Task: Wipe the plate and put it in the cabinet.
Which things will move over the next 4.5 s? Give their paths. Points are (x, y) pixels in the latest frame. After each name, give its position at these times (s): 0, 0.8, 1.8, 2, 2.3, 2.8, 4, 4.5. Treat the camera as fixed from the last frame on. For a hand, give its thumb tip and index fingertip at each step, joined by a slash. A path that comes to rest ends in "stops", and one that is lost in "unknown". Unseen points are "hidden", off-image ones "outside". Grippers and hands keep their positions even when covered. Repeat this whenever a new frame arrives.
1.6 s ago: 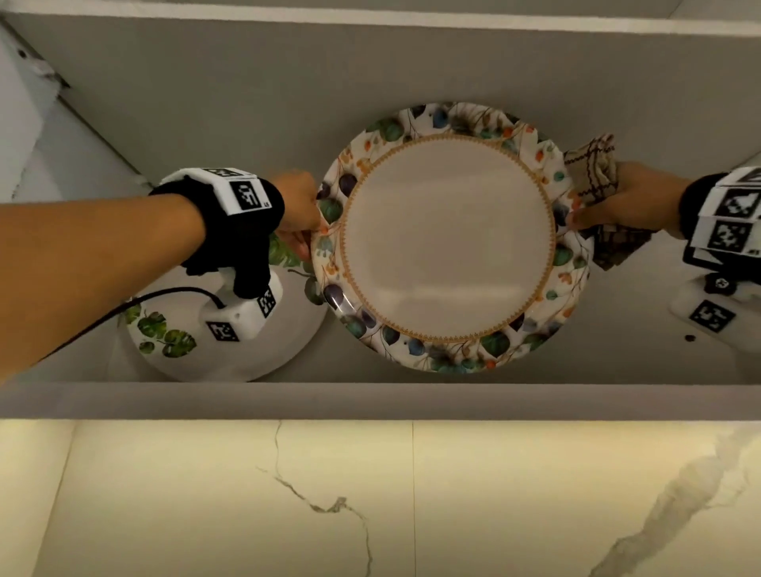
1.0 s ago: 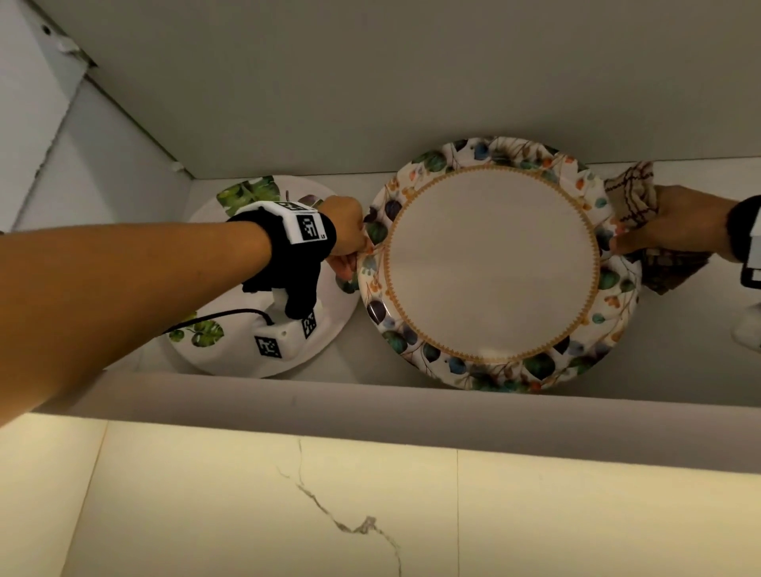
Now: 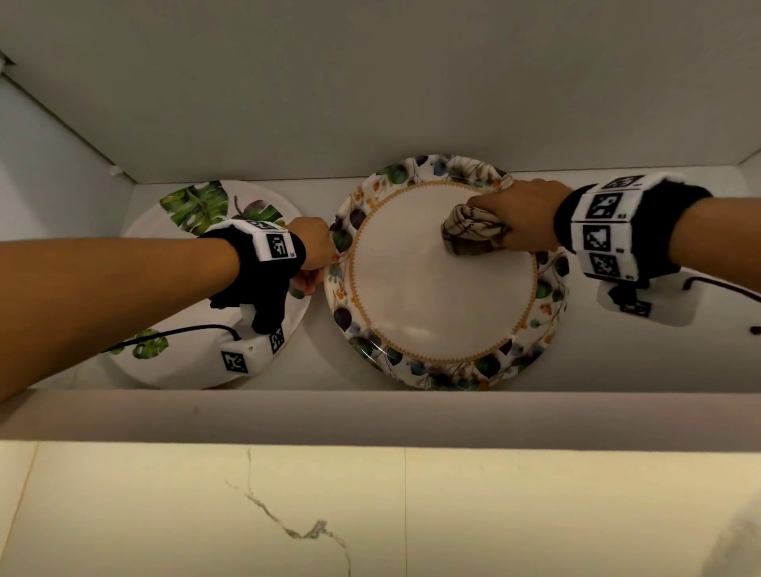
white plate with floral rim: (445, 272) (437, 279) (431, 279) (423, 279) (424, 278) (432, 279) (420, 279) (422, 280)
brown checkered cloth: (473, 228) (468, 247) (464, 253) (459, 258) (459, 252) (463, 253) (453, 258) (453, 256)
left hand: (328, 255)/(325, 273) (331, 268)/(312, 282) (331, 275)/(309, 263) (320, 277)/(304, 250) (322, 282)/(312, 247) (326, 278)/(328, 249) (322, 280)/(311, 275) (325, 277)/(315, 268)
right hand: (492, 238)/(472, 213) (480, 259)/(464, 234) (474, 267)/(457, 238) (468, 271)/(449, 242) (470, 265)/(455, 241) (472, 266)/(456, 240) (461, 271)/(449, 248) (464, 269)/(449, 245)

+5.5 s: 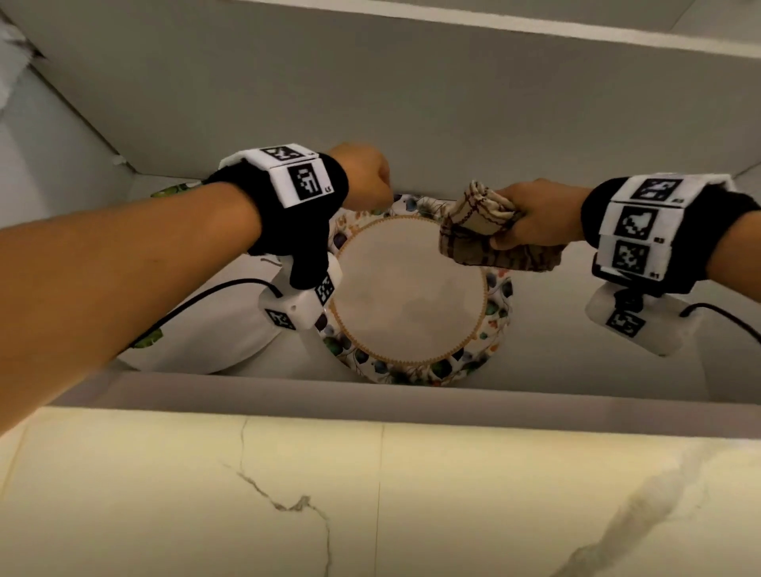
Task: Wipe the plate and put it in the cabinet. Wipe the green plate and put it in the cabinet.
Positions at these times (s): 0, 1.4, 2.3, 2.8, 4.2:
brown checkered cloth: (482, 228) hidden outside hidden outside
left hand: (391, 197)/(385, 196) outside outside unknown

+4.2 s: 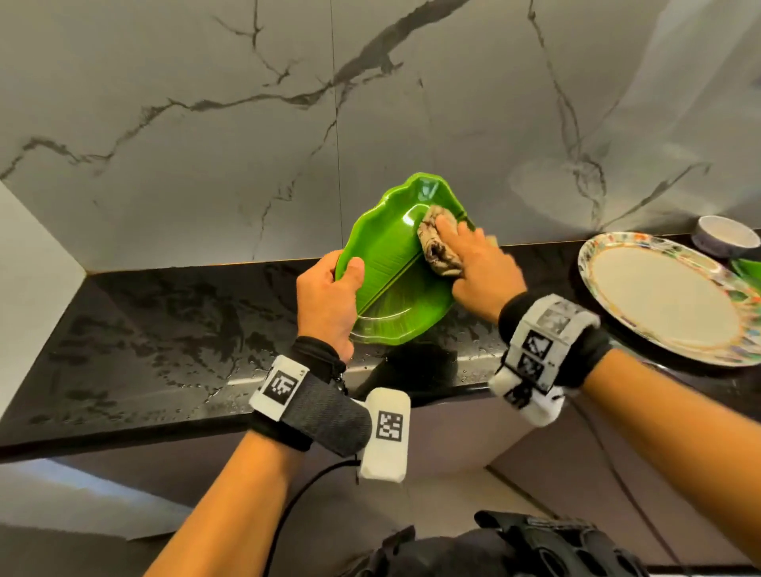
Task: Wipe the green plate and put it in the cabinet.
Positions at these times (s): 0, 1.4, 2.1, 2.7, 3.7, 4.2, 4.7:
green leaf-shaped plate: (404, 262) (449, 266) (464, 274) (441, 271) (423, 225) outside hidden
brown checkered cloth: (438, 240) (526, 262) (463, 181) (411, 312) (599, 134) outside hidden
left hand: (359, 260)/(371, 262) (452, 294)/(407, 238) (437, 255)/(439, 254) (419, 281)/(437, 263) (317, 199)/(350, 197) unknown
right hand: (462, 279)/(442, 217) (484, 261)/(483, 255) (454, 210)/(472, 157) (418, 336)/(383, 309) (589, 152)/(608, 115) outside unknown

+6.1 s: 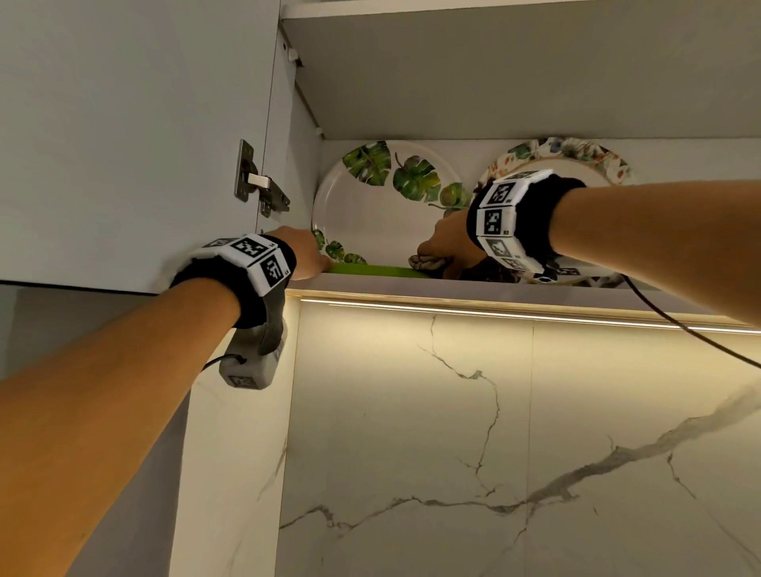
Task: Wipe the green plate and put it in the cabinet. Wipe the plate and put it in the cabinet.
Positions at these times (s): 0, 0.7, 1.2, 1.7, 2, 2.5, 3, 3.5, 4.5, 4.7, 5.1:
brown checkered cloth: (434, 264) (624, 279) outside outside outside outside outside outside outside outside outside
left hand: (333, 255)/(301, 272) (494, 228)/(466, 248) outside outside outside outside outside outside outside outside outside
right hand: (436, 278)/(437, 257) (615, 255)/(584, 228) outside outside outside outside outside outside outside outside outside

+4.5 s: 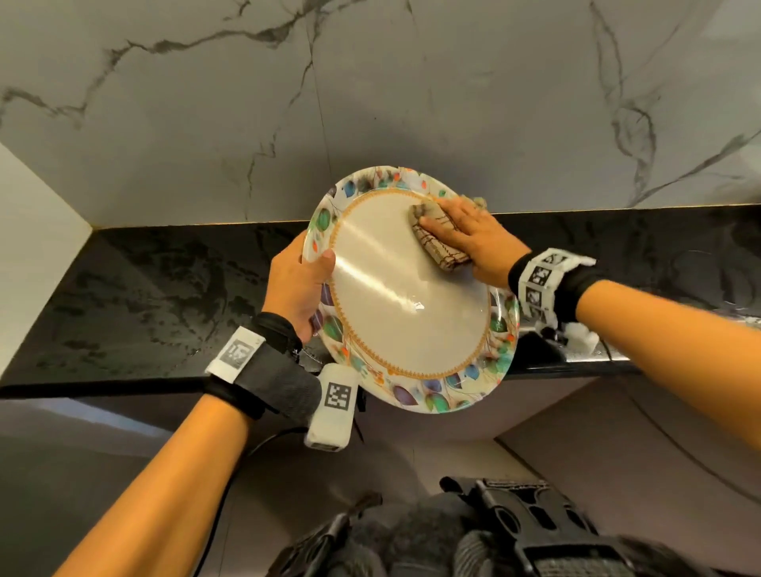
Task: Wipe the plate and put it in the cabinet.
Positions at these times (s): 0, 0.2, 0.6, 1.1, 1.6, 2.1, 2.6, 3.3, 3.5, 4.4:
white plate with floral rim: (410, 287) (414, 287) (409, 279) (422, 296) (434, 273) (420, 278) (418, 271) (513, 150) (573, 128) (487, 192)
brown checkered cloth: (436, 236) (438, 256) (373, 340) (483, 205) (423, 326) (484, 321) (503, 239) (704, 105) (726, 96) (471, 147)
left hand: (335, 249)/(345, 232) (339, 246)/(349, 235) (329, 248)/(337, 224) (334, 246)/(349, 227) (343, 230)/(352, 208) (322, 270)/(331, 246) (331, 258)/(336, 238) (368, 128)/(367, 109) (435, 107)/(386, 67) (417, 119)/(486, 137)
right hand: (469, 261)/(423, 212) (456, 290)/(430, 234) (393, 372)/(356, 337) (514, 233)/(492, 183) (430, 357)/(402, 303) (514, 344)/(463, 326) (501, 269)/(478, 231) (666, 139)/(632, 117) (652, 140)/(688, 72) (461, 195)/(464, 118)

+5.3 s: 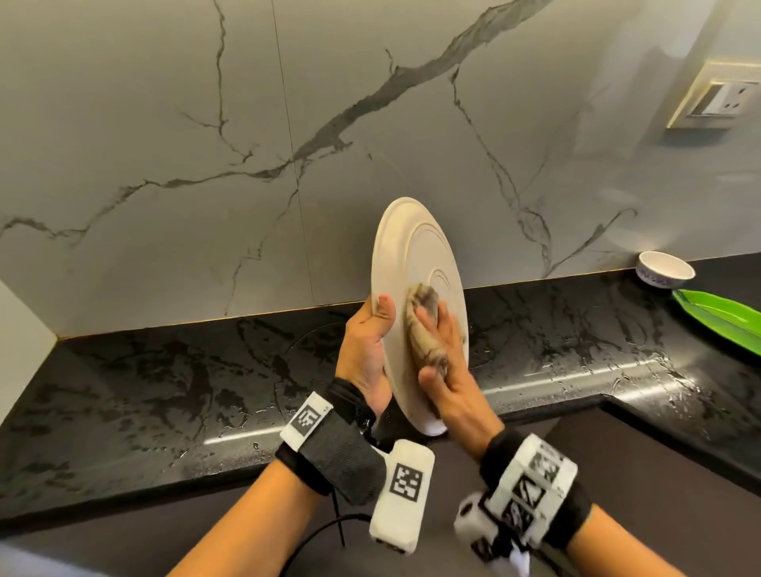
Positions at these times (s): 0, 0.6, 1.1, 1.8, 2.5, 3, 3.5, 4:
white plate with floral rim: (420, 314) (425, 324) (562, 321) hidden hidden hidden outside outside
brown checkered cloth: (424, 327) (450, 341) outside hidden hidden hidden hidden outside
left hand: (396, 288)/(419, 286) (414, 310)/(428, 308) (659, 551)/(643, 414) unknown
right hand: (428, 366)/(421, 305) (450, 378)/(434, 311) (715, 284)/(717, 240) unknown

